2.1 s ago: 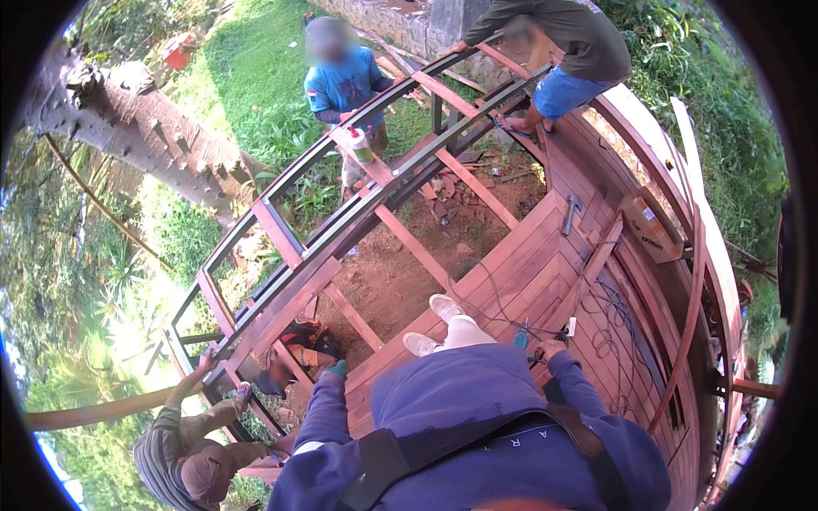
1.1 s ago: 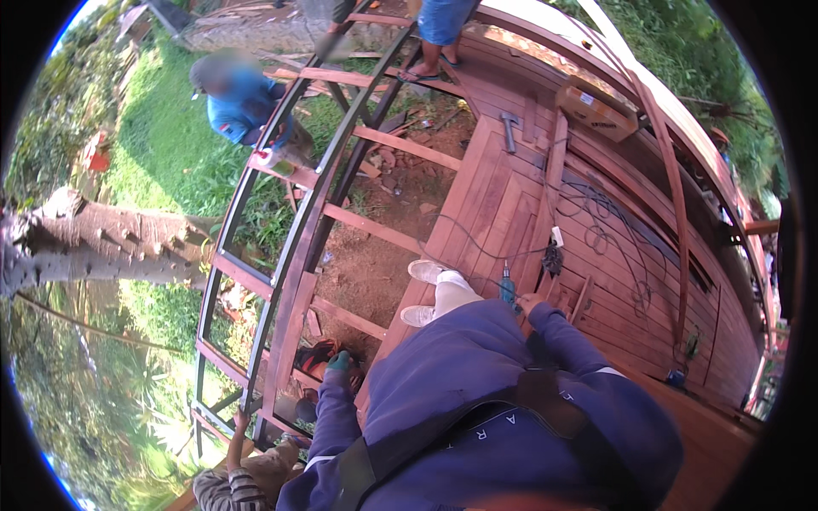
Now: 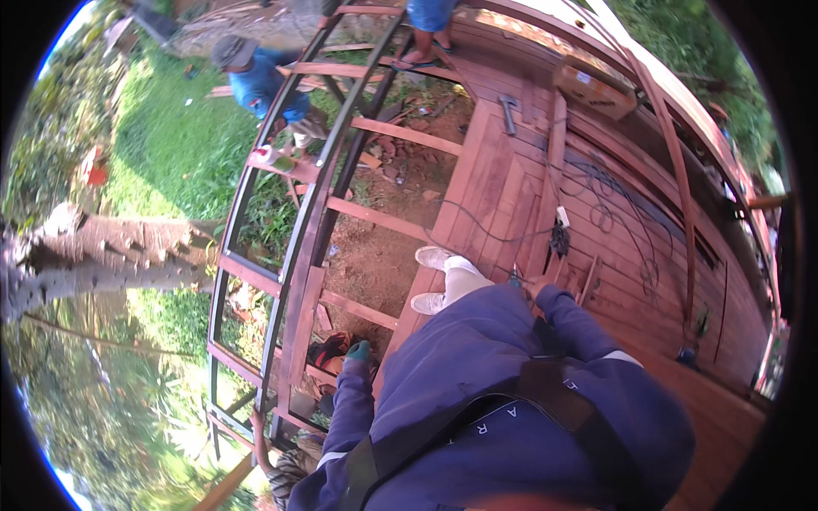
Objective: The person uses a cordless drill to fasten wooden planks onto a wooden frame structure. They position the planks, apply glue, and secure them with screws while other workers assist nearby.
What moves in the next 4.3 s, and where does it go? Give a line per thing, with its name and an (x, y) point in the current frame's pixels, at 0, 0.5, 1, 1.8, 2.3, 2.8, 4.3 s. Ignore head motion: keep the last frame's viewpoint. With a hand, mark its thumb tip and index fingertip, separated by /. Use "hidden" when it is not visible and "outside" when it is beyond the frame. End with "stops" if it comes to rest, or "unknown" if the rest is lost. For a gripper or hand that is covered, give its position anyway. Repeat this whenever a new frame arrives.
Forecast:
teal corded electric drill: (515, 281) (511, 254) (502, 256) (452, 219) (363, 143) (334, 90) (272, 41)
left hand: (366, 340)/(371, 344) (469, 283)/(474, 257) (462, 263)/(459, 252) (439, 285)/(430, 270) (375, 337)/(373, 340) (352, 328)/(355, 330) (273, 128)/(253, 133)
right hand: (521, 284)/(524, 288) (471, 279)/(471, 276) (473, 274)/(467, 262) (467, 191)/(469, 200) (397, 49)/(396, 67) (357, 32)/(362, 48) outside

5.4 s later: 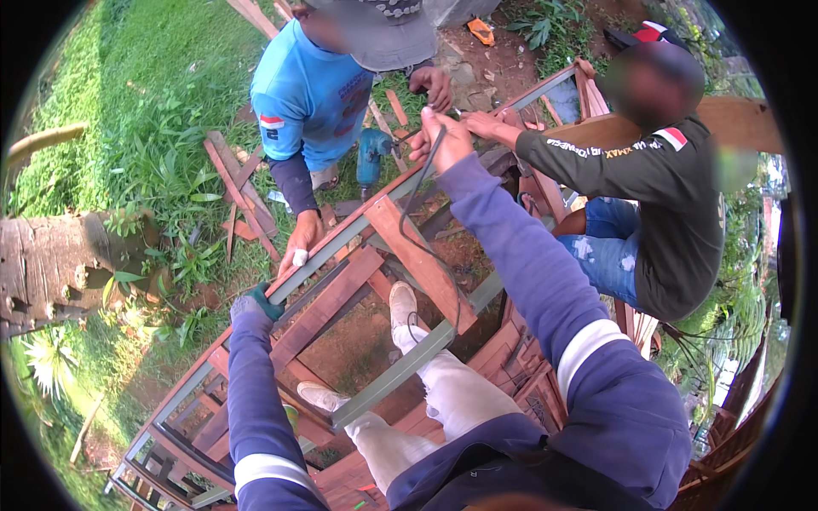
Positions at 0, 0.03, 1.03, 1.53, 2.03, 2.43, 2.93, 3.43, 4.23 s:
teal corded electric drill: (371, 155) (370, 154) (350, 175) (345, 181) (372, 110) (465, 103) (571, 364) (511, 380) hidden
left hand: (283, 303)/(271, 286) (282, 303)/(271, 286) (284, 303)/(270, 285) (284, 306)/(271, 288) (281, 304)/(265, 286) (279, 299)/(265, 284) (261, 288)/(242, 278) (251, 292)/(228, 282) (275, 300)/(263, 285)
right hand: (427, 106)/(423, 133) (417, 110)/(413, 136) (393, 160)/(396, 173) (390, 160)/(398, 171) (418, 91)/(402, 120) (758, 255)/(724, 263) (623, 414)/(621, 431) (542, 441)/(541, 443) (376, 235)/(406, 203)

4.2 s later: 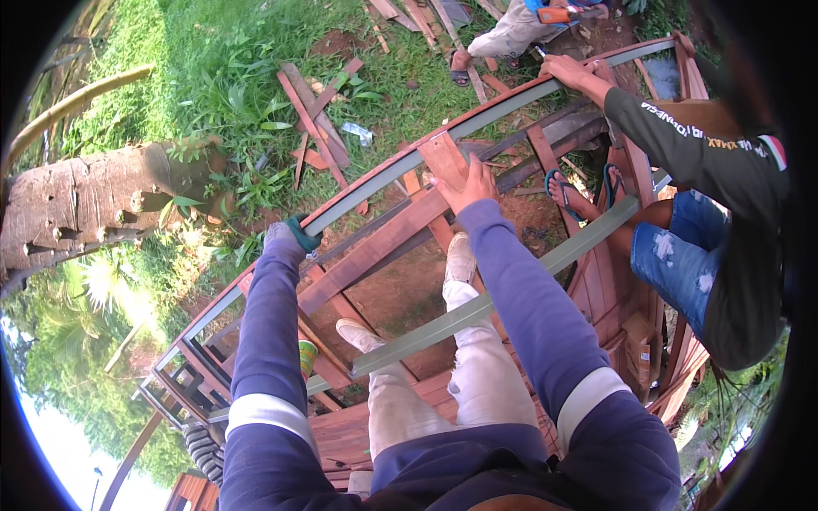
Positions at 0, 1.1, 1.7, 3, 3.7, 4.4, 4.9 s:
right hand: (435, 180)/(474, 150) (426, 186)/(469, 166) stops

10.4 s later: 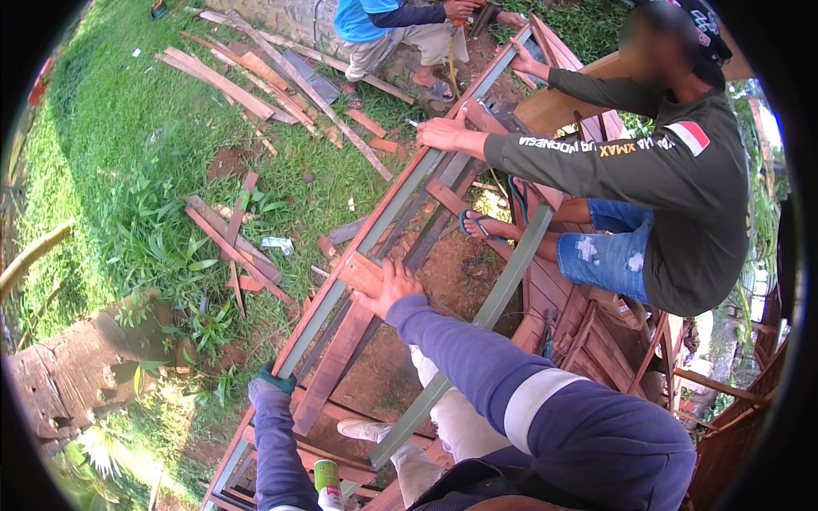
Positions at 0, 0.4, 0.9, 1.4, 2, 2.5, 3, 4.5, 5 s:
right hand: (360, 296)/(387, 260) (359, 295)/(387, 259) (359, 295)/(387, 259) (360, 294)/(387, 257) (365, 292)/(391, 256) (373, 283)/(402, 251) (379, 259)/(407, 234) (364, 291)/(391, 257) (363, 291)/(389, 256)

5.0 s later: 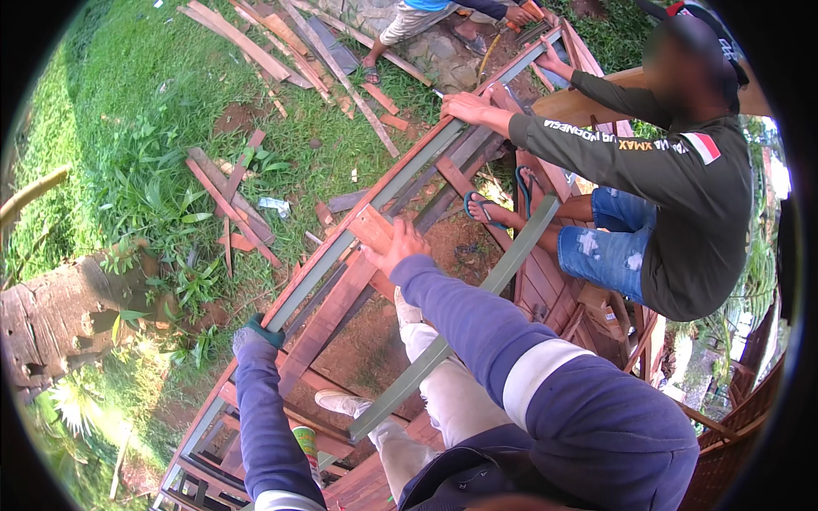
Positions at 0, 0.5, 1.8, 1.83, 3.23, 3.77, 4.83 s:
left hand: (280, 331)/(264, 316) (287, 320)/(277, 314) (296, 302)/(285, 292) (297, 301)/(285, 290) (225, 402)/(217, 390) (225, 401)/(219, 390) (278, 335)/(267, 317)
right hand: (366, 249)/(397, 218) (380, 222)/(412, 201) (309, 297)/(291, 277) (310, 296)/(294, 276) (297, 318)/(287, 302) (297, 319)/(290, 305) (287, 329)/(275, 320)

